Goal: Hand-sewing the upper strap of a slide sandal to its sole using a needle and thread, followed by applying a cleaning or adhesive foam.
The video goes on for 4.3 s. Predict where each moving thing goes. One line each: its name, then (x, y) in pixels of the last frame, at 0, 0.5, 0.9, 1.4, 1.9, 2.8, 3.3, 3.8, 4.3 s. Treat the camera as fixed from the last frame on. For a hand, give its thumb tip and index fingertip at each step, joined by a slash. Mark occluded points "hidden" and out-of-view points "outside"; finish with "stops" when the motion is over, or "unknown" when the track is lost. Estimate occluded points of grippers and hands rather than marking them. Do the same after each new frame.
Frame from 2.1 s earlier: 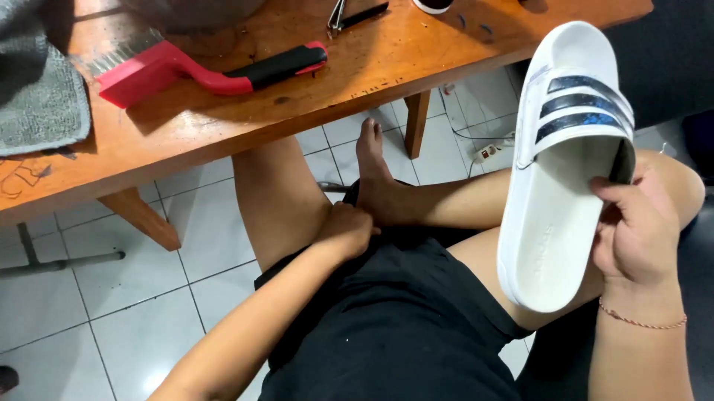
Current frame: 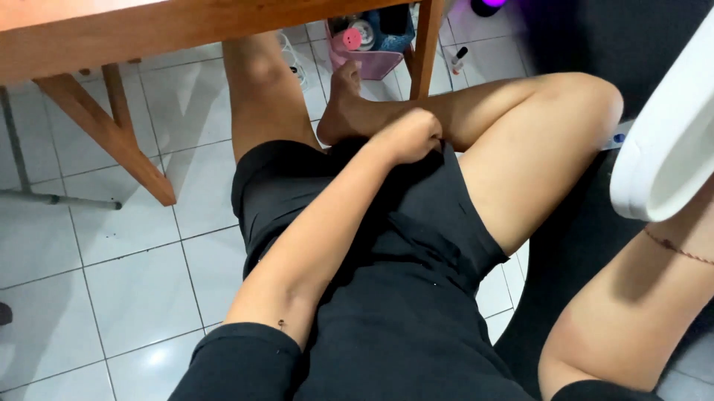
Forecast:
white slide sandal with dark stripes: hidden hidden hidden (523, 111) (591, 117) (623, 115) (608, 93) (429, 120) (479, 44)
thin double-ended metal pick: hidden hidden hidden (605, 100) (667, 114) hidden hidden (518, 129) (567, 93)
left hand: (431, 140)/(435, 142) (394, 160)/(403, 129) (401, 137)/(409, 111) (407, 181)/(408, 156) (414, 285)/(428, 253) (310, 173)/(291, 125) (246, 104)/(235, 134) (389, 152)/(394, 98) (432, 58)/(457, 35)

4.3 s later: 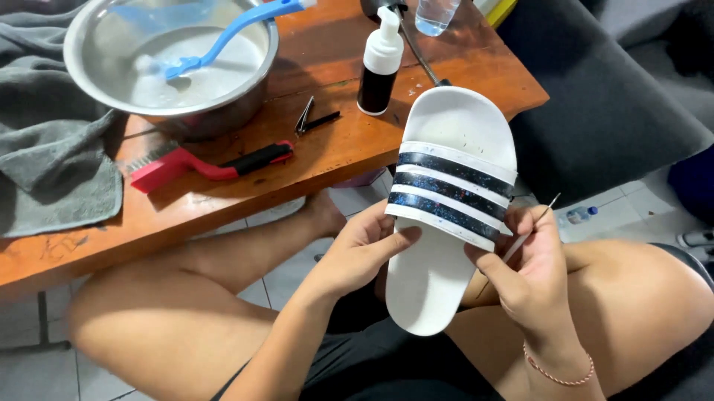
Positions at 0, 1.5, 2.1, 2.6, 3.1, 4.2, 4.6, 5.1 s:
white slide sandal with dark stripes: (448, 212) (552, 152) (562, 161) (587, 183) (571, 182) (564, 198) (553, 206) (573, 182)
thin double-ended metal pick: (521, 239) outside outside (694, 142) (663, 163) (679, 172) (667, 171) (662, 176)
left hand: (416, 231)/(431, 209) (513, 157)/(534, 182) (529, 168)/(553, 185) (563, 161)/(584, 175) (561, 180)/(555, 181) (536, 203)/(553, 220) (541, 208)/(542, 199) (554, 226)/(538, 176)
right hand: (476, 247)/(519, 232) (661, 126)/(707, 121) (678, 108)/outside (627, 152)/(659, 150) (634, 158)/(666, 161) (640, 171)/(683, 170) (632, 168)/(670, 170) (619, 182)/(669, 176)

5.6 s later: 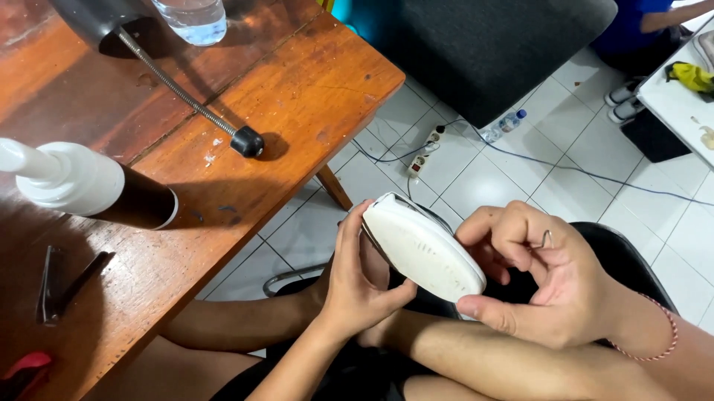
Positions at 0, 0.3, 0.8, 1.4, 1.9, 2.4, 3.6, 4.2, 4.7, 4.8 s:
white slide sandal with dark stripes: (422, 247) (413, 232) (411, 220) (437, 219) (448, 230) (452, 220) (417, 252) outside outside outside
thin double-ended metal pick: (544, 243) (536, 228) (566, 195) (560, 167) (560, 173) (564, 165) (516, 264) outside outside outside
left hand: (410, 279)/(369, 204) (397, 254)/(345, 210) (367, 244)/(354, 235) (403, 267)/(384, 244) (403, 239)/(340, 230) (414, 228)/(435, 233) (383, 260)/(396, 312) outside outside outside
right hand: (466, 307)/(524, 269) (464, 259)/(527, 249) (490, 222)/(556, 217) (515, 170)/(563, 170) (535, 142)/(536, 136) (535, 147)/(529, 126) (469, 266)/(449, 251) outside outside outside

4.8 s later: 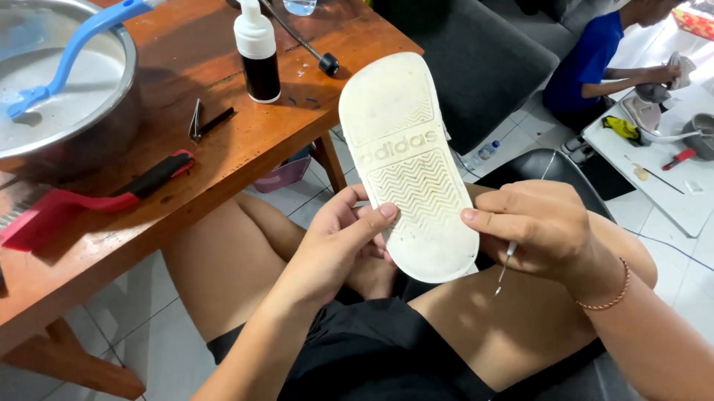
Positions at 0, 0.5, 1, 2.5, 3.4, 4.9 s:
white slide sandal with dark stripes: (407, 165) (423, 156) (438, 92) (432, 58) (444, 81) (467, 80)
thin double-ended metal pick: (517, 236) (547, 224) (535, 170) (524, 126) (514, 117) (511, 118)
left hand: (391, 208)/(393, 203) (454, 233)/(464, 195) (465, 157)/(466, 132) (462, 102)/(456, 92) (468, 136)/(463, 123) (478, 140)/(477, 118)
right hand: (473, 224)/(470, 218) (515, 209)/(493, 205) (548, 166)/(538, 149) (527, 134)/(501, 124) (518, 121)/(513, 115) (515, 116)/(502, 118)

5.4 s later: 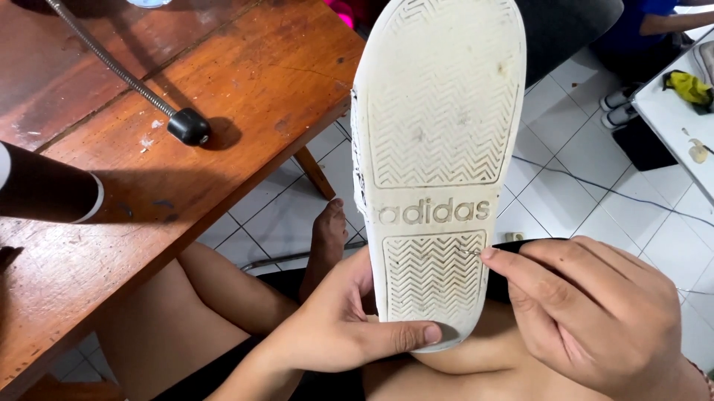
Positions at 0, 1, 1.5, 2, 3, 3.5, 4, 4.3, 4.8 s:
thin double-ended metal pick: (513, 257) (514, 256) (513, 259) (519, 249) (517, 261) (520, 242) (523, 244) (523, 244) (515, 243)
left hand: (438, 334)/(449, 253) (437, 326)/(447, 247) (438, 324)/(446, 245) (434, 325)/(442, 248) (432, 327)/(441, 255) (433, 326)/(444, 248) (433, 326)/(445, 246) (434, 325)/(444, 247) (430, 321)/(438, 245)
right hand: (527, 257)/(493, 254) (524, 252)/(492, 254) (515, 258)/(493, 254) (529, 241)/(499, 249) (516, 263)/(503, 257) (522, 243)/(498, 242) (524, 240)/(499, 243) (525, 243)/(499, 245) (517, 240)/(494, 243)

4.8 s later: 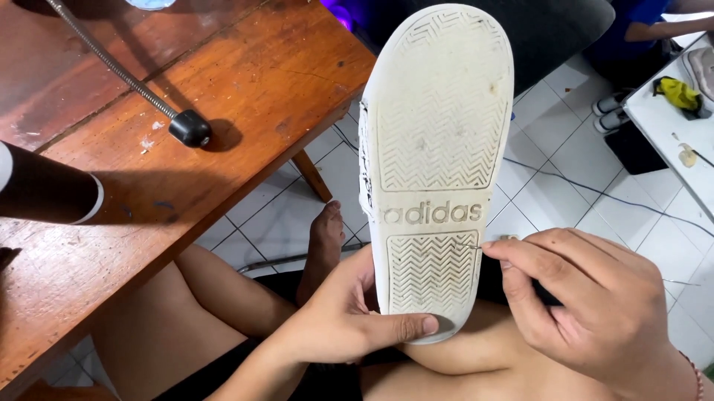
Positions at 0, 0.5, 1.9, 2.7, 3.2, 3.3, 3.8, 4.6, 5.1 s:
white slide sandal with dark stripes: (435, 178) (437, 182) (437, 181) (438, 182) (452, 192) (456, 194) (459, 197) (478, 204) (500, 209)
thin double-ended metal pick: (518, 246) (522, 252) (540, 223) (494, 264) (495, 263) (495, 263) (495, 265) (598, 221) (663, 193)
left hand: (434, 323)/(442, 248) (439, 325)/(448, 253) (437, 323)/(440, 254) (428, 301)/(416, 252) (429, 302)/(414, 265) (429, 303)/(415, 270) (430, 305)/(413, 276) (418, 297)/(409, 274) (389, 279)/(408, 246)
right hand: (520, 244)/(497, 247) (518, 246)/(495, 250) (550, 219)/(528, 217) (498, 265)/(486, 260) (497, 268)/(480, 263) (496, 267)/(479, 264) (492, 273)/(477, 268) (511, 254)/(535, 232) (592, 186)/(648, 202)

